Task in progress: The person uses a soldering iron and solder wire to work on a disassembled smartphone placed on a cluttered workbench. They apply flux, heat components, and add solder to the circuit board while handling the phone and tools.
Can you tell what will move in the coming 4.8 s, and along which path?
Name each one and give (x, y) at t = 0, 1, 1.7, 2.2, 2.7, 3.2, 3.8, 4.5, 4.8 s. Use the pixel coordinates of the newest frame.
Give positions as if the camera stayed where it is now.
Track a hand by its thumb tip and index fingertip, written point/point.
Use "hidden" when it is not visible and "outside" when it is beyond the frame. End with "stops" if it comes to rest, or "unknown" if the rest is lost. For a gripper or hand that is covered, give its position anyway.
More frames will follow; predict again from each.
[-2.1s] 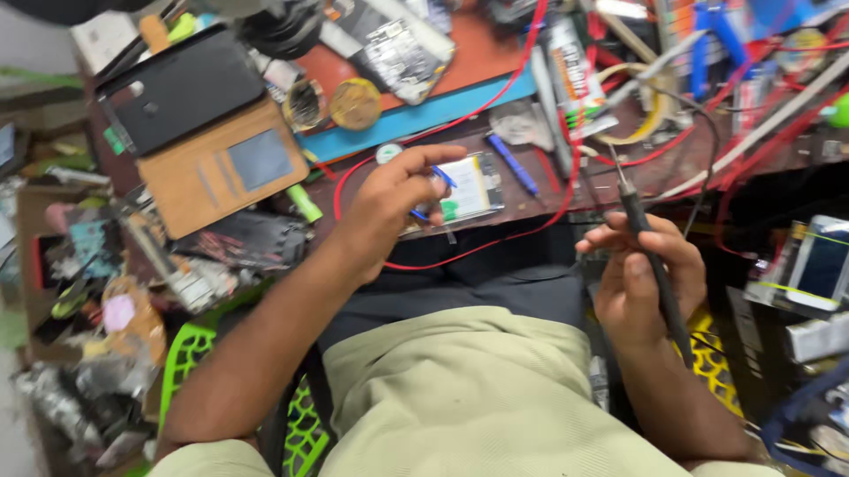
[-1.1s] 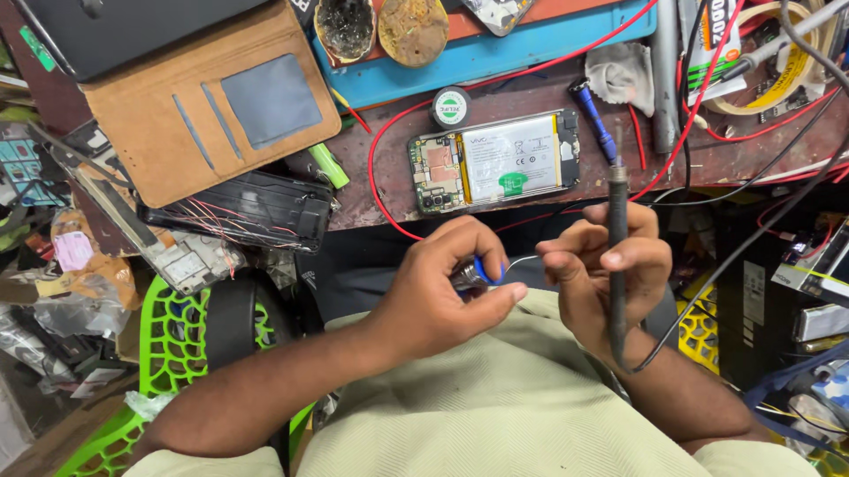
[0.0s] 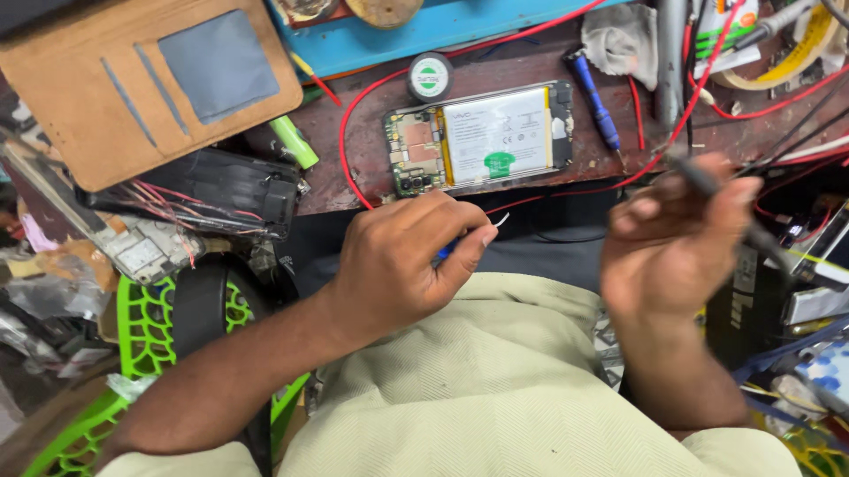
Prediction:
black soldering iron: (723, 203) (694, 227) (680, 216) (672, 227) (672, 226) (667, 227) (667, 230) (666, 230) (681, 218)
blue spool of solder wire: (446, 252) hidden hidden hidden hidden hidden hidden hidden (532, 184)
left hand: (489, 233)/(479, 228) (574, 168)/(564, 160) (566, 163)/(564, 153) (574, 157)/(568, 146) (567, 156)/(562, 148) (573, 156)/(568, 145) (569, 162)/(566, 146) (558, 161)/(559, 149) (556, 163)/(547, 154)
right hand: (746, 203)/(696, 190) (629, 177)/(653, 187) (629, 177)/(651, 185) (612, 184)/(642, 190) (610, 184)/(640, 188) (608, 185)/(637, 189) (607, 192)/(636, 190) (606, 191)/(632, 189) (630, 184)/(656, 179)

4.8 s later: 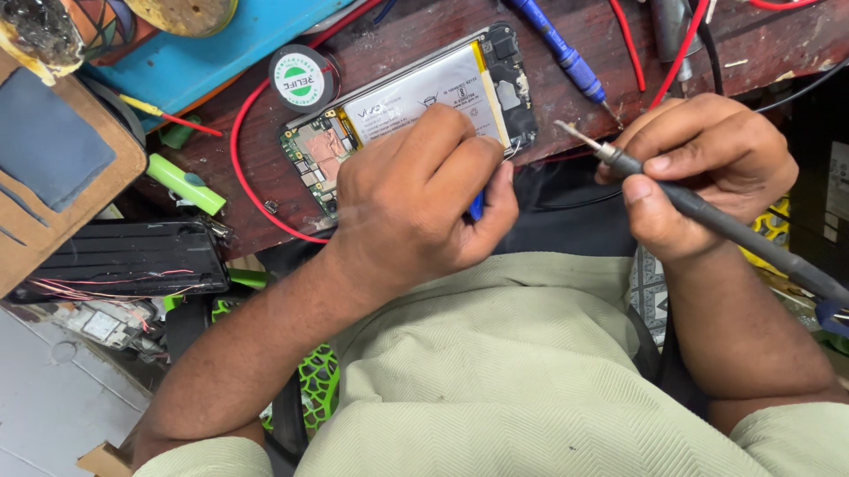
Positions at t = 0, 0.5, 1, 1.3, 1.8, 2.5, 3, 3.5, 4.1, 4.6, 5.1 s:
black soldering iron: (703, 212) (680, 204) (678, 208) (671, 206) (670, 206) (670, 202) (677, 203) (654, 200) (646, 194) stops
blue spool of solder wire: (475, 207) (471, 193) (477, 167) (473, 163) (473, 162) (475, 161) (468, 157) (442, 135) (457, 130) stops
left hand: (505, 169)/(487, 164) (511, 155)/(496, 153) (512, 127)/(494, 125) (508, 129)/(492, 124) (507, 129)/(491, 123) (510, 125)/(494, 119) (504, 120)/(487, 115) (479, 99)/(454, 107) (485, 93)/(457, 104) (490, 89)/(462, 104) (490, 87)/(461, 102)
right hand: (624, 169)/(663, 156) (601, 150)/(632, 142) (593, 159)/(626, 146) (590, 156)/(624, 145) (589, 156)/(621, 149) (589, 154)/(621, 145) (594, 157)/(625, 147) (587, 142)/(614, 124) (574, 137)/(596, 113) (579, 139)/(607, 119) (573, 141)/(598, 119)

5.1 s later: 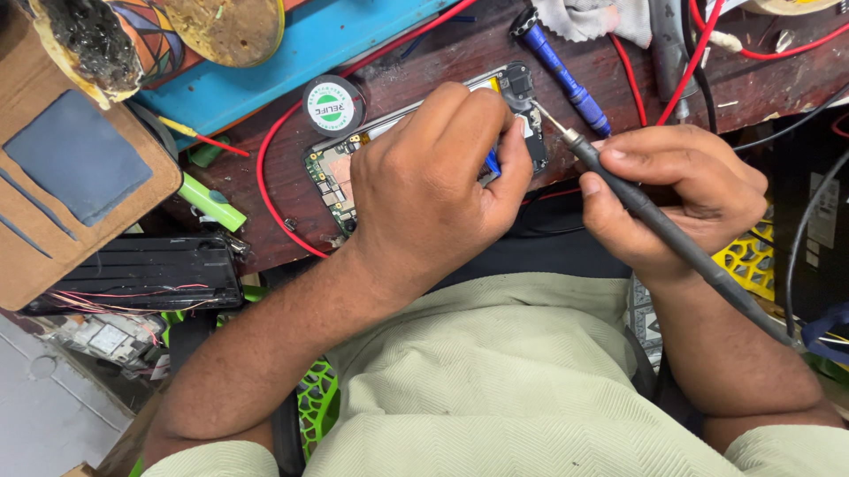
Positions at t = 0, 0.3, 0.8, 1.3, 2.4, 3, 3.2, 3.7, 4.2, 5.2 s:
black soldering iron: (659, 224) (659, 224) (680, 225) (657, 234) (685, 224) (686, 223) (694, 230) (725, 321) (529, 310) (525, 349)
blue spool of solder wire: (491, 163) (488, 161) (420, 207) hidden (291, 186) (253, 192) stops
left hand: (518, 124)/(492, 137) (513, 123)/(483, 140) (463, 184)/(444, 197) (439, 242)/(430, 232) (291, 227)/(267, 213) (313, 255)/(255, 271) (359, 245)/(305, 237) (382, 252)/(359, 246) (389, 331)/(374, 320) (434, 343)/(412, 343)
right hand: (589, 173)/(613, 154) (590, 172)/(614, 156) (606, 176)/(635, 161) (594, 182)/(617, 175) (623, 176)/(646, 166) (625, 177)/(650, 167) (633, 178)/(660, 165) (692, 281)/(710, 248) (427, 274)/(488, 310) (435, 316)/(488, 340)

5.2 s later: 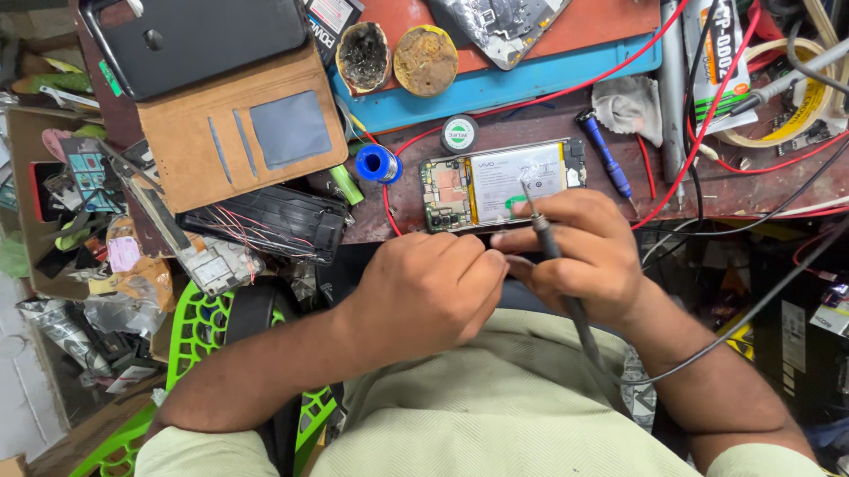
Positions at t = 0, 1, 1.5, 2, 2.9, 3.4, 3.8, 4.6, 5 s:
black soldering iron: (566, 285) (630, 263) (621, 266) (664, 267) (612, 237) (611, 236) (588, 240) (572, 217) (561, 233)
left hand: (499, 275)/(485, 270) (517, 259)/(523, 224) (506, 258)/(520, 236) (455, 157)/(445, 148) (411, 104)/(412, 77) (412, 77)/(403, 74) (409, 83)/(403, 71) stops
right hand: (500, 261)/(543, 269) (552, 250)/(607, 248) (545, 253)/(598, 252) (581, 231)/(637, 237) (544, 215)/(593, 219) (542, 211)/(593, 216) (520, 211)/(564, 223) (518, 175)/(543, 178) (503, 194)/(530, 190)

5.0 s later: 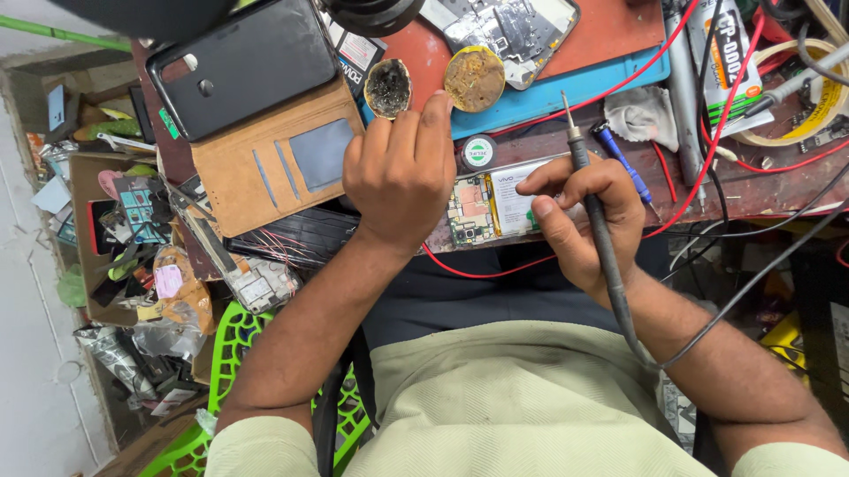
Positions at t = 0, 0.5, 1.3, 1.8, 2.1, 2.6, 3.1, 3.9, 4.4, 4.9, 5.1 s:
black soldering iron: (601, 236) (594, 238) (611, 239) (731, 268) (680, 281) (707, 270) (785, 282) (730, 285) (715, 282) (715, 284) (706, 282)
left hand: (444, 102)/(437, 96) (443, 102)/(438, 96) (447, 113)/(443, 107) (492, 199)/(519, 175) (542, 249)/(571, 223) (573, 242)/(587, 231) (611, 223)/(611, 214) (603, 218)/(615, 203) (601, 212)/(602, 203) (608, 207)/(607, 199) (611, 207)/(607, 200)
right hand: (539, 201)/(567, 196) (532, 205)/(559, 200) (548, 204)/(578, 199) (656, 215)/(711, 219) (597, 244)/(659, 246) (634, 239)/(694, 239) (745, 241)/(747, 234) (659, 239)/(687, 238) (647, 243)/(672, 237) (645, 243)/(670, 239) (640, 243)/(665, 240)

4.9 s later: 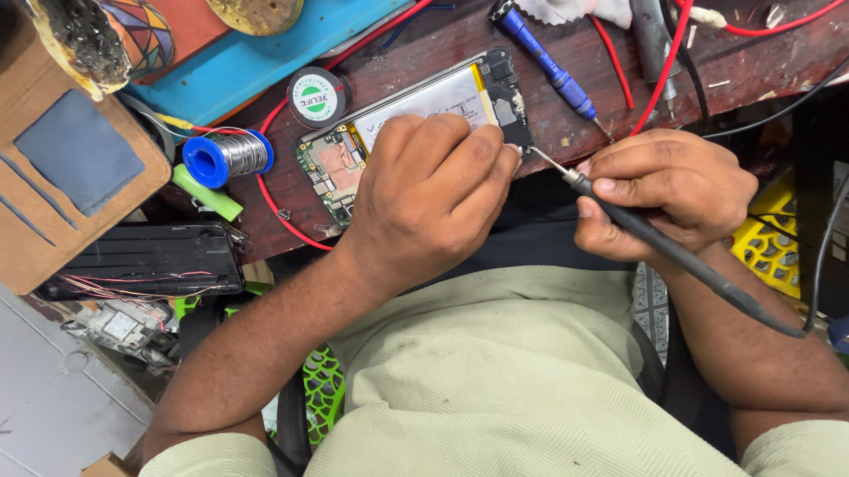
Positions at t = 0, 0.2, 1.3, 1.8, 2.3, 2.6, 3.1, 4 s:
black soldering iron: (659, 242) (647, 241) (641, 250) (639, 250) (652, 239) (651, 238) (651, 236) (662, 253)
left hand: (504, 163)/(498, 154) (507, 163)/(497, 156) (505, 167)/(499, 153) (503, 166)/(501, 152) (505, 163)/(496, 156) (501, 164)/(500, 154) (502, 164)/(498, 156) (419, 189)/(410, 187)
right hand: (570, 193)/(601, 184) (564, 194)/(594, 185) (561, 196)/(591, 193) (561, 197)/(592, 192) (575, 189)/(604, 181) (575, 188)/(602, 181) (575, 186)/(605, 180) (596, 191)/(623, 187)

